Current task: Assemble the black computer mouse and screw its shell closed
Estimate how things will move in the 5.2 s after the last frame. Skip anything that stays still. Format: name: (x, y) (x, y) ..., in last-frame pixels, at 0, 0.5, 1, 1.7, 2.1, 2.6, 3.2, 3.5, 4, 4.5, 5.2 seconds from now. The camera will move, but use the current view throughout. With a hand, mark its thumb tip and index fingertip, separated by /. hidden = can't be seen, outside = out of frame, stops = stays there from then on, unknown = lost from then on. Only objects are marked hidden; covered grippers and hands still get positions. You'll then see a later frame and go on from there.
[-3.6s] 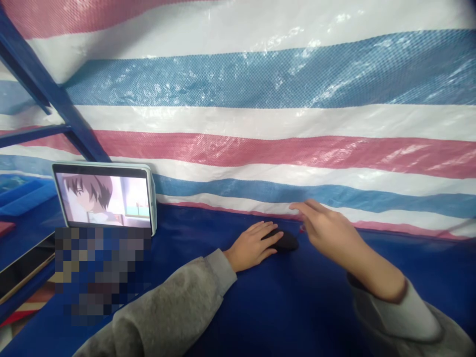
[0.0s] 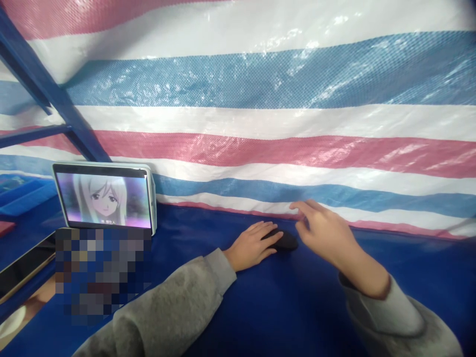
small screwdriver with clear and red handle: (302, 223) (301, 226) (300, 237) (265, 276) stops
black mouse base: (283, 240) (282, 239) (278, 238) (273, 235) (274, 247) (274, 246) (274, 249) (275, 249) (278, 244) (276, 245) (277, 248)
black mouse top shell: hidden hidden hidden (274, 229) (276, 240) (278, 235) (274, 226) (275, 226) (277, 223) stops
green and brown mouse circuit board: hidden hidden hidden hidden hidden (271, 245) (271, 245) (271, 245) (275, 238) (280, 235) (279, 233)
left hand: (277, 252)/(283, 235) (277, 252)/(284, 235) (272, 250)/(281, 230) (270, 235)/(271, 225) (272, 245)/(274, 227) (273, 253)/(273, 223) (263, 230)/(264, 212) (267, 243)/(269, 229) (271, 240)/(271, 231) (275, 239)/(275, 226) (272, 239)/(276, 225)
right hand: (303, 216)/(292, 207) (301, 215)/(290, 207) (302, 234)/(287, 224) (277, 263)/(270, 259) (276, 250)/(273, 230) (282, 241)/(279, 227) (289, 232)/(285, 220) (288, 232)/(283, 221) (286, 239)/(284, 224) (280, 241)/(281, 227) (287, 241)/(288, 225)

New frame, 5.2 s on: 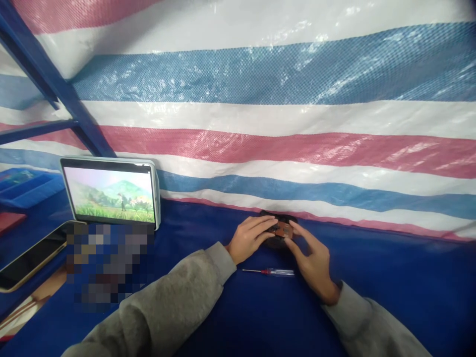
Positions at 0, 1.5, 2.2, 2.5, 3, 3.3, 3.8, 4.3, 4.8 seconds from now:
green and brown mouse circuit board: (282, 230) (285, 231) (286, 229) (284, 230) (283, 238) (276, 240) stops
left hand: (274, 236)/(279, 222) (278, 235)/(282, 220) (278, 235)/(281, 219) (279, 236)/(281, 220) (278, 241)/(280, 230) (272, 239)/(270, 234) (273, 241)/(271, 234) (273, 242)/(270, 235) (275, 235)/(274, 211)
right hand: (289, 238)/(291, 223) (292, 236)/(291, 233) (290, 239)/(293, 222) (292, 237)/(290, 228) (296, 236)/(291, 246) (302, 234)/(292, 238) (301, 232)/(294, 231) (292, 231)/(289, 224) (299, 225)/(298, 220)

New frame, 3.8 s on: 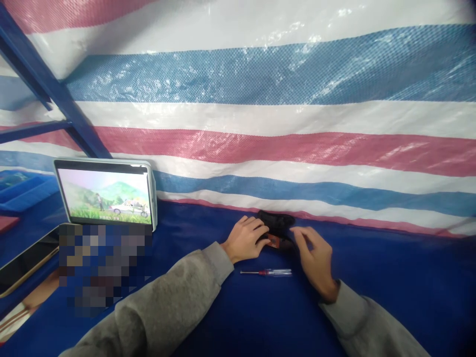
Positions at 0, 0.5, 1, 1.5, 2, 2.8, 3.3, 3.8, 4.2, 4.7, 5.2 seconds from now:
small screwdriver with clear and red handle: (267, 273) (267, 273) (267, 273) (267, 273) (267, 273) (267, 273) (267, 273) (267, 273) (267, 273) (267, 273) (271, 264)
black mouse base: (281, 246) (281, 246) (281, 245) (281, 246) (277, 246) (276, 246) (277, 246) (276, 245) (277, 233) stops
black mouse top shell: (276, 219) (277, 221) (283, 221) (281, 229) (281, 232) (277, 238) (278, 238) (277, 238) (277, 226) hidden hidden
left hand: (270, 241)/(269, 234) (270, 241)/(268, 235) (272, 234)/(270, 211) (276, 243)/(276, 218) (275, 254)/(275, 215) (271, 252)/(275, 216) (272, 253)/(276, 219) (272, 252)/(277, 221) (272, 236)/(273, 219) (275, 243)/(277, 227) (273, 238)/(277, 225)
right hand: (298, 232)/(291, 231) (289, 230)/(286, 224) (295, 224)/(294, 219) (297, 219)/(297, 232) (286, 243)/(279, 220) (281, 249)/(271, 230) (283, 247)/(271, 229) (283, 248)/(271, 229) (284, 235)/(280, 226) (289, 235)/(295, 243) (288, 263)/(286, 261)

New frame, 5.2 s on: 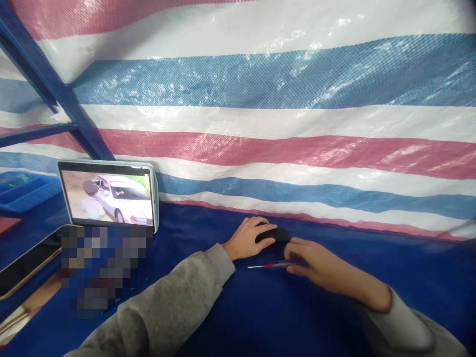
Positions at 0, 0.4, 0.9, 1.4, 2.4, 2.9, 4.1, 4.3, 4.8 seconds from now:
small screwdriver with clear and red handle: (273, 266) (302, 214) (294, 216) (283, 218) (286, 214) (303, 209) (297, 216) (298, 220) (301, 222)
left hand: (275, 240)/(278, 227) (276, 242)/(280, 231) (278, 245)/(281, 230) (273, 233)/(271, 234) (271, 232)/(269, 226) (276, 243)/(280, 229) (275, 245)/(280, 230) (276, 247)/(283, 230) (276, 249)/(286, 233)
right hand: (289, 265)/(288, 263) (301, 210)/(302, 212) (297, 209)/(299, 212) (289, 211)/(290, 214) (293, 207)/(296, 211) (301, 201)/(305, 205) (296, 209)/(294, 209) (295, 208)/(296, 216) (296, 210)/(296, 214)

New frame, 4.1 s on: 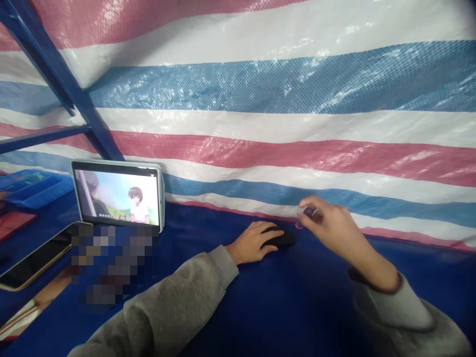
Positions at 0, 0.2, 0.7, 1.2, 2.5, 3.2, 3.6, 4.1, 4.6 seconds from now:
small screwdriver with clear and red handle: (302, 220) (304, 224) (306, 226) (306, 226) (308, 227) (307, 226) (307, 225) (316, 231) (315, 231)
black mouse base: (280, 239) (285, 240) (287, 243) (287, 243) (288, 242) (287, 242) (287, 242) (293, 244) (295, 245)
right hand: (301, 213)/(299, 213) (300, 212)/(301, 220) (302, 214)/(301, 218) (306, 213)/(304, 213) (304, 213)/(304, 216) (305, 215)/(302, 216) (304, 214)/(300, 213) (310, 221)/(311, 222) (315, 218)/(310, 216)

